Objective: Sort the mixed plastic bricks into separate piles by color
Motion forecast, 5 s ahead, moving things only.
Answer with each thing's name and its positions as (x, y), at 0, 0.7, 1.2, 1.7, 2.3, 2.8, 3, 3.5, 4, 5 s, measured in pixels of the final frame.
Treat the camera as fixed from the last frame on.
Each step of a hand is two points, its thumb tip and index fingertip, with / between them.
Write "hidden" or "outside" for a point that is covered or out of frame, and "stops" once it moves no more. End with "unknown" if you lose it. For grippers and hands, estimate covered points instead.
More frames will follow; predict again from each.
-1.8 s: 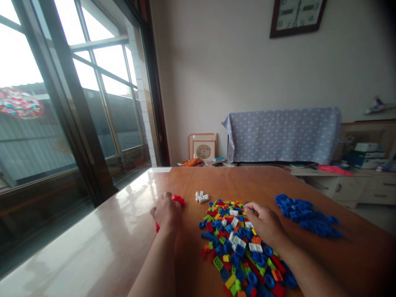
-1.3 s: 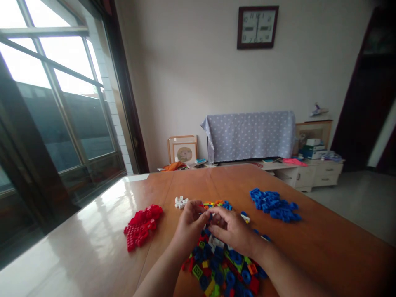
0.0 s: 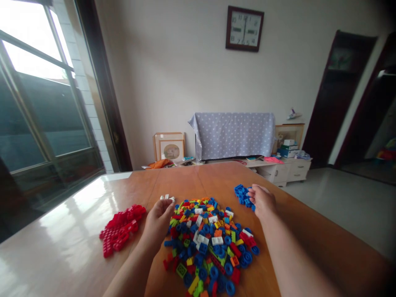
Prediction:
small blue brick: hidden hidden hidden hidden hidden hidden hidden hidden (204, 211) (223, 196)
small white brick: hidden (198, 222) (198, 222) (196, 224) (191, 215) (190, 213) (191, 213) (189, 212) hidden hidden
left hand: (178, 204)/(174, 203) (188, 216)/(184, 209) (205, 244)/(203, 216) (196, 231)/(198, 224) (193, 217)/(194, 216) (193, 215)/(195, 211) (194, 217)/(196, 212) (192, 215)/(193, 210) (196, 223)/(195, 213) (193, 213)/(192, 207)
right hand: (252, 186)/(252, 185) (208, 227)/(206, 204) (206, 225)/(200, 213) (208, 216)/(202, 211) (209, 207)/(205, 206) (210, 205)/(206, 203) (210, 204)/(206, 201) (210, 204)/(206, 200) (208, 213)/(203, 205) (223, 199)/(221, 194)

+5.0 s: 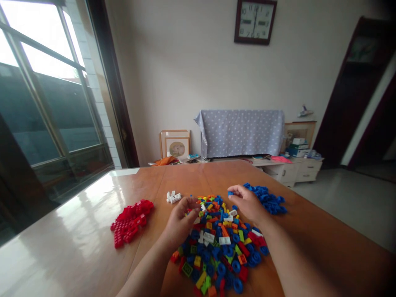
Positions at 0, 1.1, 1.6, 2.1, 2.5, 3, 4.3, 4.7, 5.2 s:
left hand: (200, 209)/(199, 204) (189, 211)/(190, 208) (194, 219)/(191, 213) (209, 243)/(203, 215) (207, 239)/(203, 214) (200, 219)/(201, 214) (205, 226)/(207, 216) (206, 224)/(206, 219) (205, 221)/(205, 214)

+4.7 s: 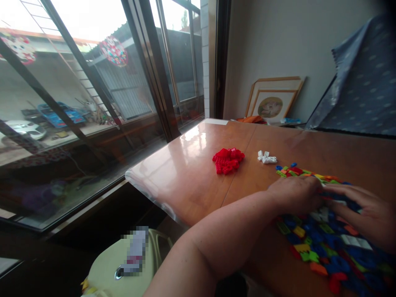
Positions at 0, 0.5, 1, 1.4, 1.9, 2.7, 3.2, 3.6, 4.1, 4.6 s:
pile of mixed-color bricks: (335, 233) (335, 233) (335, 233) (335, 233) (335, 233) (335, 233) (335, 233) (337, 230) (334, 231) (322, 222)
left hand: (326, 200)/(323, 195) (328, 197)/(324, 188) (334, 209)/(327, 197) (322, 190)/(329, 187) (307, 148)/(300, 159) (375, 144)/(356, 165) (361, 158)/(332, 166) (391, 192)/(365, 186) (391, 208)/(380, 208) (355, 177)/(341, 180)

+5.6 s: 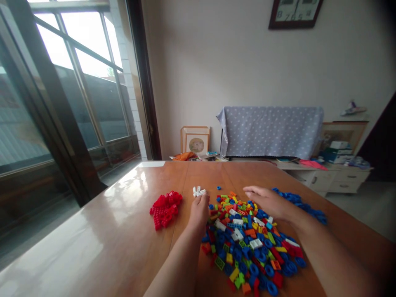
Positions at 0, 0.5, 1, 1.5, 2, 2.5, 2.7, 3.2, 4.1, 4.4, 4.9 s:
pile of mixed-color bricks: (249, 241) (249, 241) (247, 243) (246, 243) (246, 239) (241, 238) (242, 238) (249, 237) (244, 236) (244, 238) (249, 235)
left hand: (207, 194)/(212, 200) (203, 192)/(209, 199) (210, 194)/(215, 199) (222, 199)/(225, 208) (233, 209)/(234, 210) (232, 212)/(232, 209) (231, 211)/(231, 208) (234, 212)/(231, 206) (237, 219)/(235, 208) stops
right hand: (247, 194)/(242, 191) (211, 192)/(211, 191) (231, 197)/(236, 201) (264, 283)/(251, 236) (250, 276)/(237, 235) (243, 225)/(239, 212) (248, 213)/(244, 204) (295, 272)/(287, 232) (255, 233)/(250, 206) (245, 217)/(242, 198) (247, 196)/(245, 191)

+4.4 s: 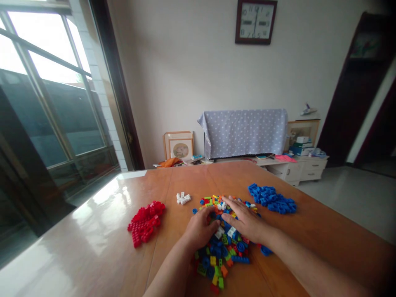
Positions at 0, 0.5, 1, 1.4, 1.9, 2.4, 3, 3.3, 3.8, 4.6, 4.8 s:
small white brick: hidden (222, 206) (224, 201) (214, 205) hidden hidden hidden hidden hidden hidden hidden
long white brick: hidden hidden hidden hidden hidden (239, 205) (239, 205) (239, 204) (230, 199) hidden hidden
left hand: (219, 222)/(218, 209) (218, 222)/(217, 209) (218, 219)/(216, 206) (218, 209)/(217, 210) (184, 203)/(182, 205) (176, 207)/(175, 206) (180, 209)/(178, 201) (185, 206)/(185, 198) (207, 206)/(207, 201) (179, 212)/(180, 207) (183, 212)/(186, 214)
right hand: (225, 216)/(222, 198) (227, 196)/(225, 191) (224, 204)/(224, 201) (217, 211)/(211, 204) (228, 197)/(225, 189) (238, 188)/(236, 184) (242, 187)/(239, 185) (239, 199)/(240, 203) (229, 197)/(229, 201) (239, 186)/(235, 188) (241, 184)/(237, 188)

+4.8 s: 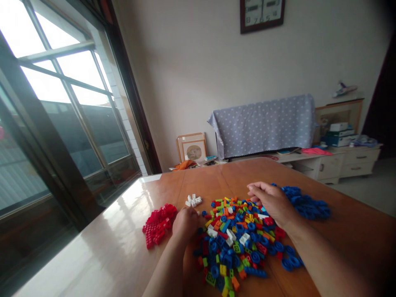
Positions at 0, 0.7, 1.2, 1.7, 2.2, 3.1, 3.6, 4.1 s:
white rectangular brick: (263, 216) (263, 216) (246, 212) (231, 208) hidden hidden hidden hidden
left hand: (193, 215)/(196, 216) (194, 212)/(195, 210) (202, 209)/(201, 206) (227, 217)/(224, 210) (197, 212)/(197, 211) (196, 214)/(198, 210) (212, 236)/(214, 230) (197, 213)/(195, 216)
right hand: (251, 185)/(248, 189) (259, 191)/(257, 195) (264, 216)/(265, 216) (235, 203)/(236, 207) (238, 197)/(235, 202) (245, 191)/(242, 197) stops

